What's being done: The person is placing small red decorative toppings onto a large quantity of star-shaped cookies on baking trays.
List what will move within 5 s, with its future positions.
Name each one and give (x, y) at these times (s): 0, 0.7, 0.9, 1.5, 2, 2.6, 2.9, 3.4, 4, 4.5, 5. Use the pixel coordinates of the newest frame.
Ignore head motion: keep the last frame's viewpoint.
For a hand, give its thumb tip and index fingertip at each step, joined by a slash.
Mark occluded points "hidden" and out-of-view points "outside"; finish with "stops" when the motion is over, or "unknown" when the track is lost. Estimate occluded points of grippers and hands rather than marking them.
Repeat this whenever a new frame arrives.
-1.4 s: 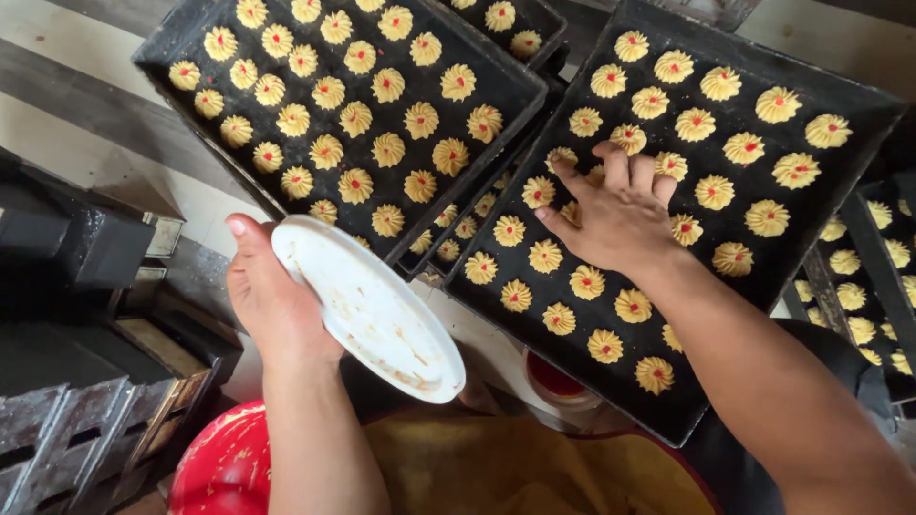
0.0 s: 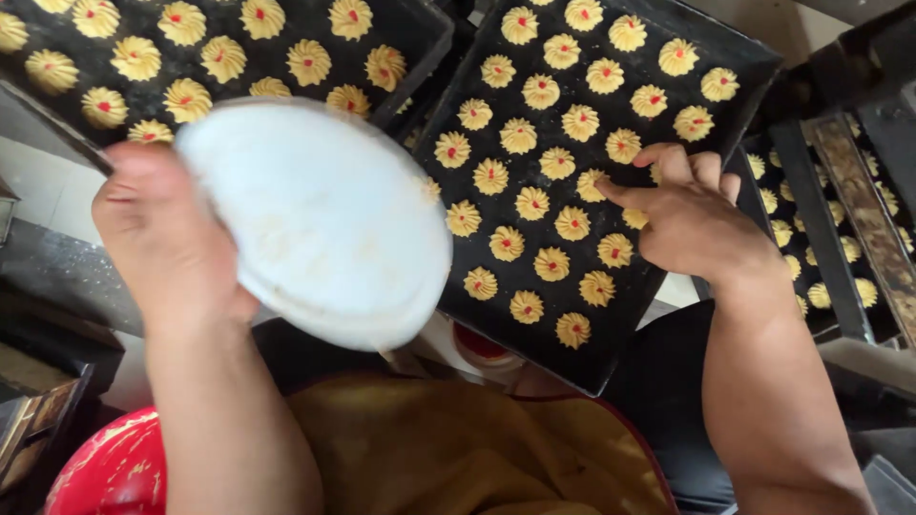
white round plastic lid: (315, 223) (285, 278) (86, 319) (229, 245) (241, 252) (282, 242) (289, 212) (319, 178) (324, 170) (327, 177) (324, 178)
left hand: (114, 152)/(191, 162) (181, 189)/(216, 205) (112, 183)/(157, 217) (92, 188)/(164, 150) (89, 172)/(171, 144) (100, 158)/(187, 156) (106, 131)/(189, 155) (179, 110)/(216, 158) (185, 101)/(217, 151) (192, 98)/(222, 149) (205, 101)/(227, 150)
right hand: (673, 243)/(604, 193) (671, 198)/(678, 146) (649, 211)/(664, 168) (584, 165)/(598, 111) (547, 143)/(558, 88) (493, 81)/(517, 26) (538, 73)/(555, 3) (623, 113)/(584, 41) (693, 146)/(666, 77) (739, 181)/(701, 106) (715, 132)/(720, 69)

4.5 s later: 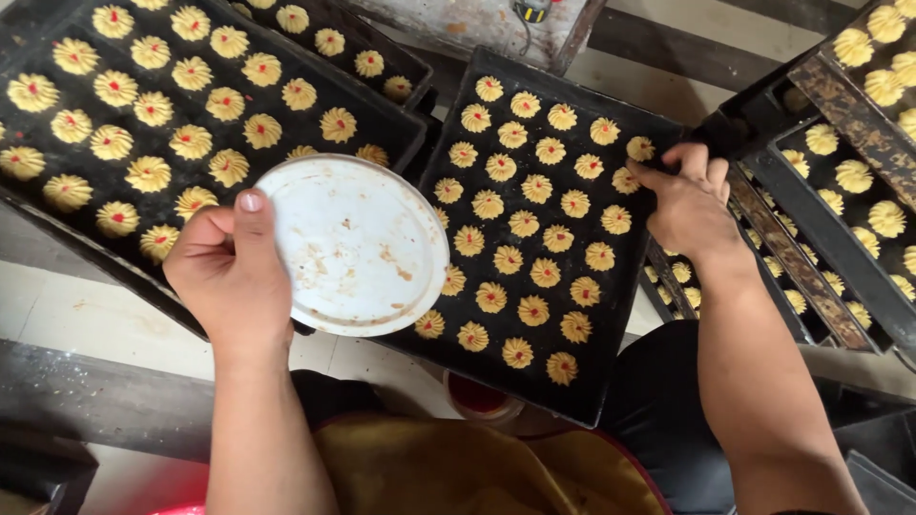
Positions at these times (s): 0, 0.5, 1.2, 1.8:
right hand: (669, 224)/(628, 172) (642, 189)/(635, 145) (569, 139)/(590, 105) (513, 127)/(528, 93)

